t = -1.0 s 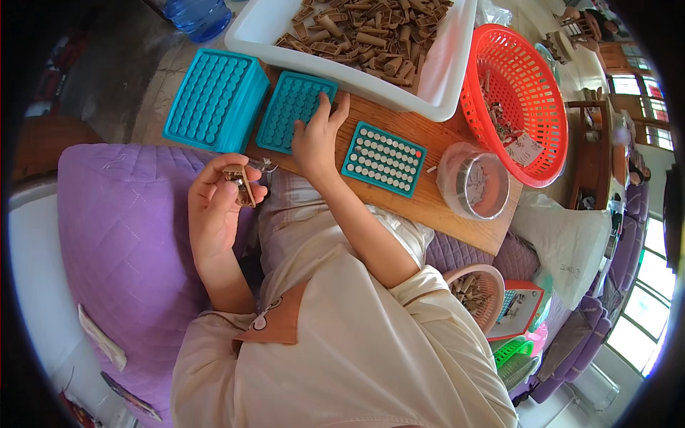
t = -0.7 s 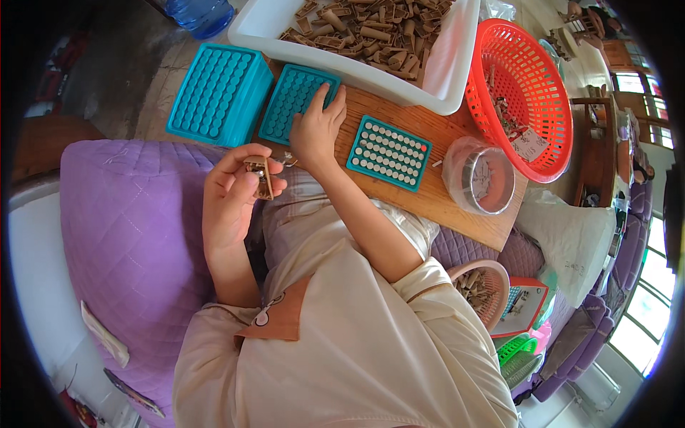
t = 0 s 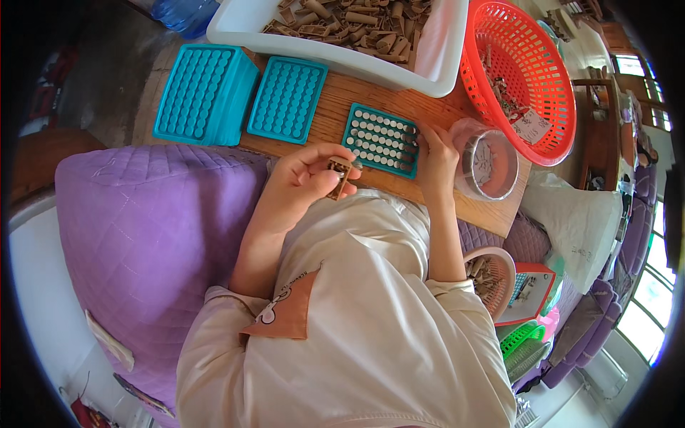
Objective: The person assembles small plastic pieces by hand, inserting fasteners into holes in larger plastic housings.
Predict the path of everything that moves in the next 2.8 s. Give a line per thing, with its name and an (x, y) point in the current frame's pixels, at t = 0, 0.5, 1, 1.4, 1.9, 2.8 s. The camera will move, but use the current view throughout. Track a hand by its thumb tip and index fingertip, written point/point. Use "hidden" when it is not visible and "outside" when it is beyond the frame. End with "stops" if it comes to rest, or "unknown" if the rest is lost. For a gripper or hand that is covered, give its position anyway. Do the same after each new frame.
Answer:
brown plastic housing: (337, 178) (356, 177) (376, 171) (391, 178) (357, 163) (376, 161)
small white-capped metal piece: hidden (420, 136) (387, 157) (403, 176) hidden hidden
left hand: (334, 175)/(348, 154) (356, 174)/(367, 157) (376, 176)/(381, 150) (393, 184)/(402, 158) (362, 155)/(372, 148) (380, 172)/(383, 153)
right hand: (426, 136)/(424, 123) (424, 139)/(424, 131) (388, 165)/(395, 160) (402, 173)/(411, 174) (427, 147)/(432, 136) (393, 164)/(402, 153)

